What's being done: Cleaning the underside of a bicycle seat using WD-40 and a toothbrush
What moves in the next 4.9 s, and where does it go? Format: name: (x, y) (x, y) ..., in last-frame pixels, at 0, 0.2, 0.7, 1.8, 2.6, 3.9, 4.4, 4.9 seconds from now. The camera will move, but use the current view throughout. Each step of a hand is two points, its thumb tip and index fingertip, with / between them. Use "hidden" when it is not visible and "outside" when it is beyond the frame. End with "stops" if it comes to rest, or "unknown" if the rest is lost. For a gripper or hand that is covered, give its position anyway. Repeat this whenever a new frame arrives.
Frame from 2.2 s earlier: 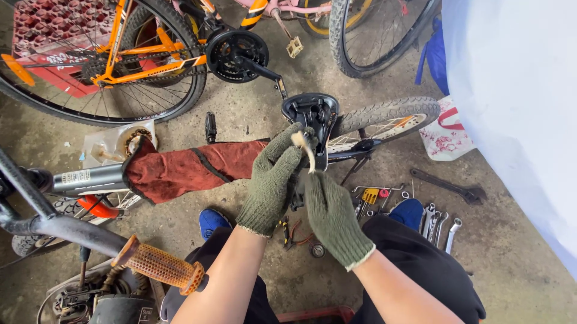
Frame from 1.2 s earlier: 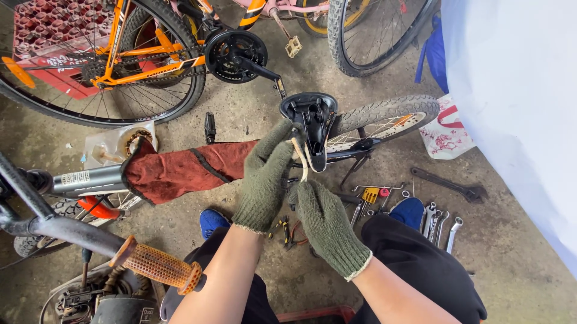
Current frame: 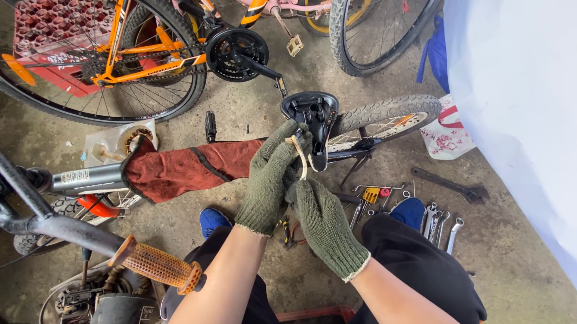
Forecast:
white and green toothbrush: (305, 169) (312, 165) (297, 178) (342, 152) (356, 136) (341, 148) (333, 153) (334, 153)
small dark metal bolt: (298, 134) (292, 132) (277, 128) (314, 146) hidden (306, 137) (308, 142) (311, 147)
left hand: (294, 144)/(295, 124) (302, 148)/(303, 129) (273, 130)/(281, 116) (304, 150)/(309, 128) (322, 161)/(325, 156) (299, 150)/(306, 148) (300, 150)/(308, 148) (302, 156)/(307, 155)
right hand: (290, 192)/(286, 195) (294, 187)/(289, 192) (296, 194)/(291, 196) (305, 169)/(314, 169) (329, 147)/(332, 148) (346, 154)/(348, 138) (339, 161)/(341, 145) (339, 163)/(342, 145)

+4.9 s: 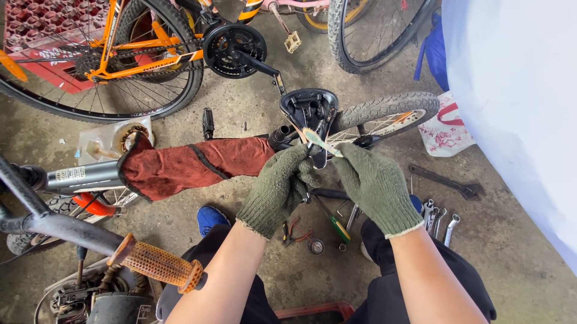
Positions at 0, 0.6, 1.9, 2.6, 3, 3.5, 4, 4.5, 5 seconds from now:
white and green toothbrush: (333, 150) (356, 127) (356, 128) (358, 126) (339, 145) (354, 141) (353, 132) (340, 143) (336, 151)
small dark metal bolt: (309, 144) (316, 140) (314, 136) (323, 149) (328, 156) (330, 150) (325, 144) (314, 140) (312, 143)
left hand: (300, 153)/(305, 152) (304, 153)/(307, 154) (304, 151)/(307, 154) (335, 162)/(336, 151) (327, 163)/(328, 145) (313, 149)/(312, 143) (320, 155)/(322, 152) (311, 150)/(315, 151) (309, 149)/(315, 154)
right hand: (337, 160)/(341, 142) (354, 142)/(356, 131) (350, 143)/(353, 134) (331, 147)/(335, 144) (327, 164)/(334, 151) (341, 154)/(346, 146) (348, 152)/(345, 141) (354, 158)/(354, 143) (348, 160)/(352, 146)

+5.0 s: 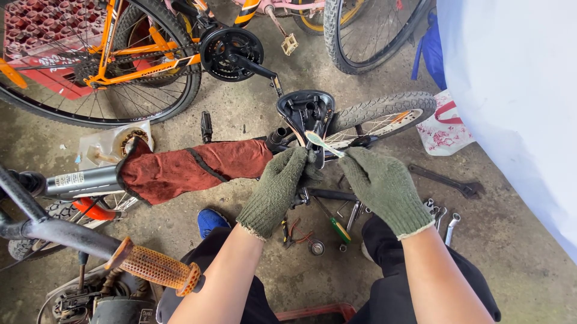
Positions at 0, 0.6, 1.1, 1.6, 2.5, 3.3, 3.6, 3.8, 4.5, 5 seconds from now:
white and green toothbrush: (334, 151) (362, 128) (339, 148) (334, 152) (347, 144) (350, 137) (335, 156) (358, 136) (350, 137) (362, 134)
right hand: (346, 160)/(349, 146) (363, 146)/(364, 139) (347, 159)/(352, 150) (344, 161)/(349, 151) (354, 157)/(359, 146) (357, 159)/(363, 145) (346, 167)/(351, 156) (360, 154)/(363, 151) (356, 156)/(361, 145) (365, 153)/(367, 148)

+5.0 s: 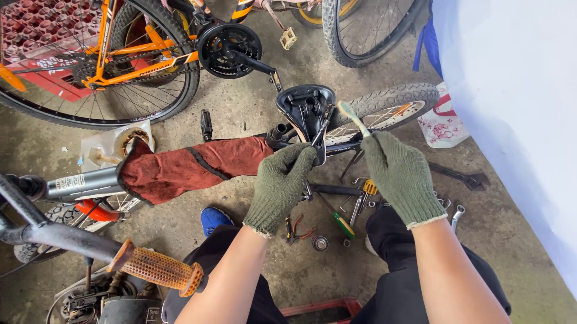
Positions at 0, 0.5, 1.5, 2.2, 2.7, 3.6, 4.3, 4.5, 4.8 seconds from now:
white and green toothbrush: (362, 129) (347, 144) (360, 124) (361, 115) (329, 144) (317, 157) (322, 148) (310, 157) (304, 156)
small dark metal bolt: (318, 136) (314, 136) hidden (338, 150) (305, 133) (302, 135) (308, 131) (316, 124) (305, 122)
left hand: (312, 150)/(316, 150) (315, 150)/(319, 152) (337, 156)/(343, 162) (331, 168)/(331, 117) (293, 144)/(298, 108) (285, 141)/(296, 109) (297, 141)/(309, 105) (299, 140)/(311, 104) (289, 116)/(298, 96)
right hand: (365, 148)/(367, 143) (356, 155)/(356, 153) (340, 143)/(350, 154) (345, 146)/(339, 166) (320, 160)/(320, 169) (309, 173)/(306, 185) (312, 188)/(317, 169) (306, 189)/(303, 181) (300, 175)/(298, 191)

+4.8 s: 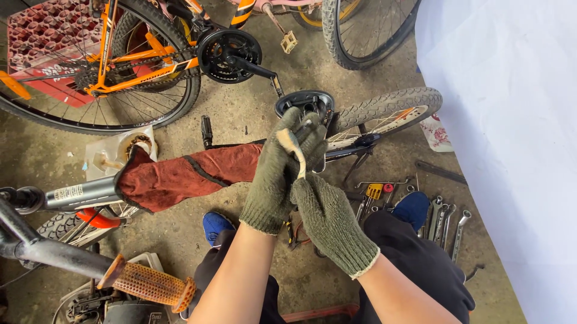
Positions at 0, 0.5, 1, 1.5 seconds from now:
small dark metal bolt: (302, 131) (279, 136) (291, 128) (307, 127)
left hand: (285, 126)/(295, 104) (268, 138)/(280, 110) (269, 141)/(287, 112) (290, 145)/(313, 114)
right hand: (298, 185)/(296, 201) (300, 171)/(296, 179) (302, 175)/(296, 190) (304, 182)/(299, 185)

